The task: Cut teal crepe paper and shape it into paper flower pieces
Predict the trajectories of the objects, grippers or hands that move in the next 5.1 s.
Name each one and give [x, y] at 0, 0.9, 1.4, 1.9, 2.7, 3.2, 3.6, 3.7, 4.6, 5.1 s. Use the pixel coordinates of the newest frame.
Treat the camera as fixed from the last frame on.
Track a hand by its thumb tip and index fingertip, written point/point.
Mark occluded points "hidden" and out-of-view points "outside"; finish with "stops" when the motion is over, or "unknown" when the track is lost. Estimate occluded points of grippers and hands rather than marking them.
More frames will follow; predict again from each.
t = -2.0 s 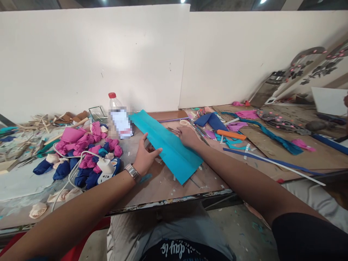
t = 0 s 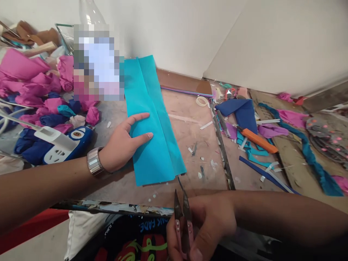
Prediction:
teal crepe paper sheet: [152, 122] [151, 122] [154, 123] [153, 123] [152, 124] [152, 124] [152, 124] [152, 124] [160, 126] [156, 126]
pink-handled thread snips: [184, 225] [181, 202] [187, 222] [192, 206] [194, 206] [196, 206] [194, 203] [194, 202] [209, 209] [207, 206]
left hand: [154, 134]/[149, 115] [153, 137]/[149, 115] [156, 133]/[137, 100] [155, 136]/[129, 99] [154, 135]/[135, 99] [153, 136]/[136, 102] [157, 130]/[137, 101] [157, 128]/[142, 102] [160, 152]/[171, 138] [157, 152]/[166, 139]
right hand: [200, 259]/outside [184, 190]/[176, 221] [201, 252]/outside [194, 196]/[187, 236] [191, 192]/[190, 226] [193, 193]/[192, 226] [192, 190]/[188, 222] [193, 189]/[187, 221] [209, 208]/[204, 229] [203, 199]/[207, 229]

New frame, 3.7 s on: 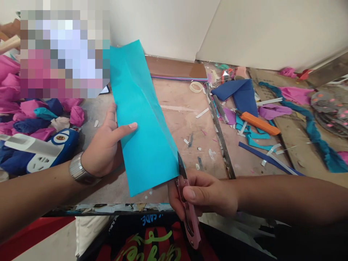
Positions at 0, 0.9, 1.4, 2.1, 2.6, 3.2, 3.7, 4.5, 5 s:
teal crepe paper sheet: [139, 117] [147, 120] [144, 120] stops
pink-handled thread snips: [188, 199] [204, 205] [202, 202] [200, 197] stops
left hand: [143, 122]/[126, 95] [149, 148]/[162, 131] [145, 149]/[158, 133] [145, 149]/[161, 138] [145, 150]/[163, 142] [146, 150]/[160, 147] [146, 149]/[165, 145] [151, 147]/[164, 135] [151, 149]/[161, 131]
right hand: [184, 186]/[182, 218] [202, 207]/[200, 226] [195, 196]/[203, 225] [193, 185]/[197, 215] [193, 183]/[199, 215] [190, 182]/[198, 214] [190, 180]/[197, 214] [194, 181]/[197, 215] [195, 183]/[199, 216]

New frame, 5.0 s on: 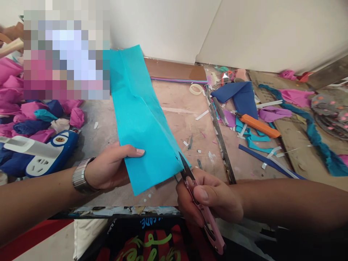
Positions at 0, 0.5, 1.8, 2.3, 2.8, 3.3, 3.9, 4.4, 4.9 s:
left hand: [150, 152]/[161, 134] [149, 151]/[158, 134] [148, 150]/[153, 133] stops
right hand: [194, 187]/[198, 221] [191, 191]/[197, 221] [188, 186]/[196, 219] [188, 185]/[197, 218] [187, 185]/[196, 219] [191, 187]/[198, 219] [191, 190]/[200, 223] [191, 194]/[201, 226] [194, 188]/[199, 221]

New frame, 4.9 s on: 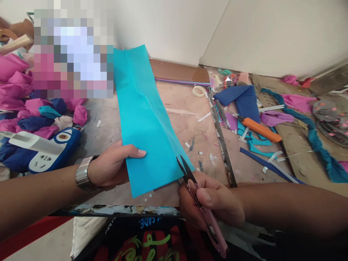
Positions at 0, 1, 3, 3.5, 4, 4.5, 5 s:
teal crepe paper sheet: [146, 122] [146, 126] [148, 132] [150, 136] stops
pink-handled thread snips: [201, 204] [197, 197] [197, 194] stops
left hand: [150, 152]/[157, 135] [154, 157]/[162, 146] [156, 152]/[165, 138] [155, 157]/[170, 146] [155, 159]/[171, 151] [155, 161]/[169, 153] [154, 156]/[169, 148]
right hand: [197, 189]/[200, 223] [190, 181]/[194, 217] [193, 180]/[196, 212] [189, 179]/[196, 212] [187, 177]/[192, 212] [191, 178]/[193, 212] [192, 181]/[197, 215]

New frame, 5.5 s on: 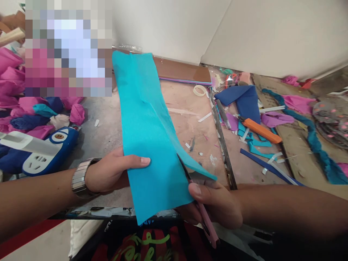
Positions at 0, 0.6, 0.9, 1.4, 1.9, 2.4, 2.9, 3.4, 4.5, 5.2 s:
teal crepe paper sheet: [149, 137] [152, 142] [154, 147] [154, 149] [154, 149] [153, 148] [152, 149] [154, 156] [155, 161] [155, 163]
pink-handled thread snips: [196, 198] [198, 195] [198, 193] [196, 188] [195, 188] [194, 190] stops
left hand: [155, 159]/[168, 147] [157, 168]/[171, 152] [158, 175]/[175, 158] [153, 147]/[172, 146] [152, 146]/[172, 147] [151, 146]/[172, 148] [153, 148]/[171, 150] [158, 159]/[177, 160] [155, 147]/[168, 141] [155, 150]/[171, 149]
right hand: [192, 182]/[197, 220] [194, 180]/[194, 213] [192, 180]/[160, 189] [190, 178]/[156, 185] [189, 177]/[155, 176] [188, 177]/[155, 168] [185, 177]/[152, 163] [191, 174]/[149, 170] [189, 173]/[197, 211] [186, 175]/[196, 205]

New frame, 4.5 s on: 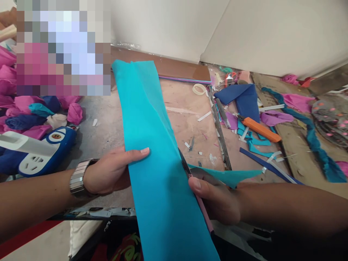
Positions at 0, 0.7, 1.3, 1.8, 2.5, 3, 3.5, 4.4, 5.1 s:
teal crepe paper sheet: [154, 161] [154, 162] [155, 167] [155, 168] [159, 172] [159, 172] [155, 169] stops
pink-handled thread snips: [196, 190] [195, 192] [195, 192] [194, 192] [195, 189] [195, 189] [192, 194] [190, 187] [190, 186]
left hand: [154, 147]/[167, 140] [154, 150]/[170, 148] [156, 163]/[173, 160] [155, 156]/[173, 157] [156, 155]/[172, 152] [156, 155]/[173, 151] [149, 136]/[168, 143] [153, 143]/[167, 143] [152, 142]/[167, 141]
right hand: [188, 173]/[196, 211] [185, 174]/[195, 205] [190, 175]/[197, 207] [184, 176]/[196, 203] [189, 173]/[206, 220] [188, 173]/[199, 216] [184, 179]/[199, 212] [185, 171]/[198, 223] [185, 172]/[198, 222]

